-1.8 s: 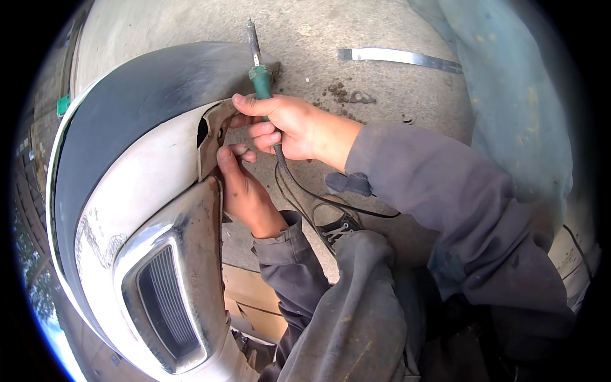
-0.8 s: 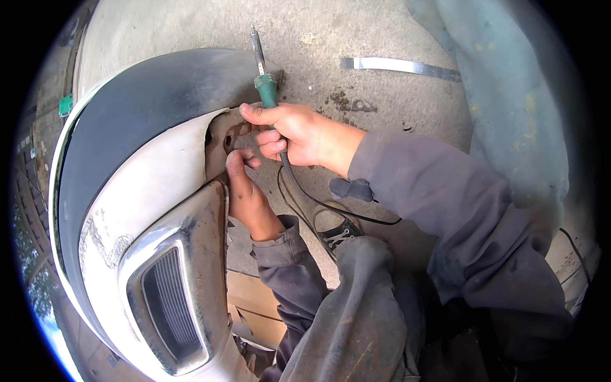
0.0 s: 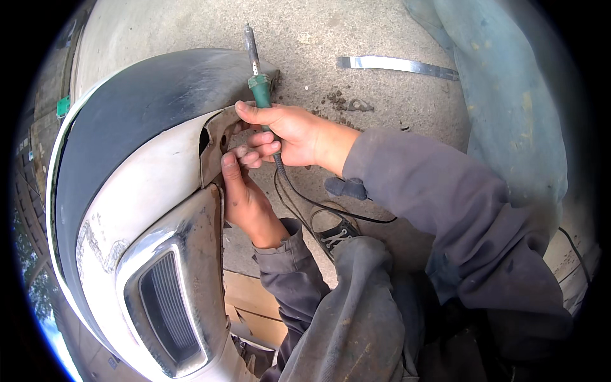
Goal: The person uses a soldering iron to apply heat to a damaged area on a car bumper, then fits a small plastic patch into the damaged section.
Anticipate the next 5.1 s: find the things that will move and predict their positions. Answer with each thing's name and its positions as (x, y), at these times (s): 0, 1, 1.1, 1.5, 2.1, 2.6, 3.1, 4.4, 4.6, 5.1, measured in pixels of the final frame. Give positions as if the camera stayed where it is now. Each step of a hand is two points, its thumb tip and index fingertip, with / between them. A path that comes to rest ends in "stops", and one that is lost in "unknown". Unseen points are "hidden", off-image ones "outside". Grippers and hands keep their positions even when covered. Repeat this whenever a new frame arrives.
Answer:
green-handled soldering iron: (259, 82) (260, 81) (260, 79) (264, 81) (263, 83) (263, 82) (261, 80) (288, 74) (331, 95) (282, 111)
gray-beige plastic patch: (217, 140) (219, 140) (220, 139) (221, 140) (219, 141) (218, 140) (218, 140) (220, 139) (222, 140) (227, 151)
left hand: (232, 158)/(248, 150) (216, 168)/(258, 160) (222, 162)/(254, 157) (230, 157)/(250, 145) (220, 169)/(257, 156) (221, 176)/(258, 155) (219, 171)/(256, 155) (227, 168)/(231, 154) (228, 171)/(231, 155) (224, 182)/(233, 167)
right hand: (240, 102)/(251, 120) (239, 101)/(236, 134) (241, 100)/(239, 131) (244, 101)/(252, 115) (243, 102)/(255, 124) (247, 99)/(259, 120) (242, 99)/(254, 122) (267, 97)/(274, 113) (328, 113)/(336, 135) (283, 131)/(283, 126)

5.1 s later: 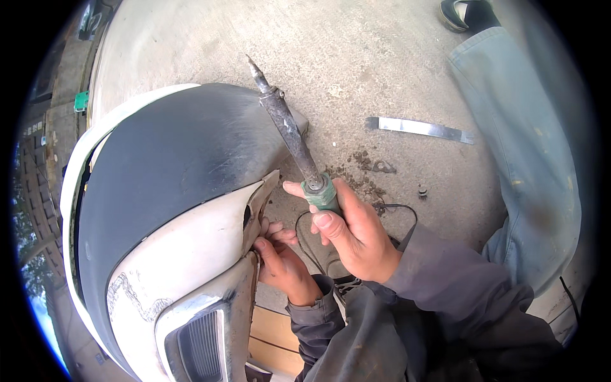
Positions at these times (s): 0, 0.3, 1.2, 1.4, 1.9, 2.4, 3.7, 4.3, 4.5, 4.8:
green-handled soldering iron: (319, 189) (309, 184) (300, 188) (308, 181) (341, 206) (299, 163) (339, 190) (352, 211) (346, 220) (317, 168)
gray-beige plastic patch: (258, 207) (260, 211) (257, 221) (259, 220) (262, 213) (262, 212) (248, 213) stops
left hand: (255, 239)/(261, 221) (255, 247)/(262, 229) (256, 254)/(265, 232) (254, 251)/(266, 231) (254, 252)/(269, 228) (257, 248)/(266, 231) (253, 241)/(259, 225) stops
right hand: (321, 213)/(318, 201) (306, 205)/(292, 183) (297, 207)/(294, 199) (308, 199)/(301, 185) (348, 223)/(344, 212) (286, 194)/(289, 180) (343, 215)/(338, 203) (359, 232)/(355, 226) (354, 243)/(351, 235) (305, 202)/(301, 185)

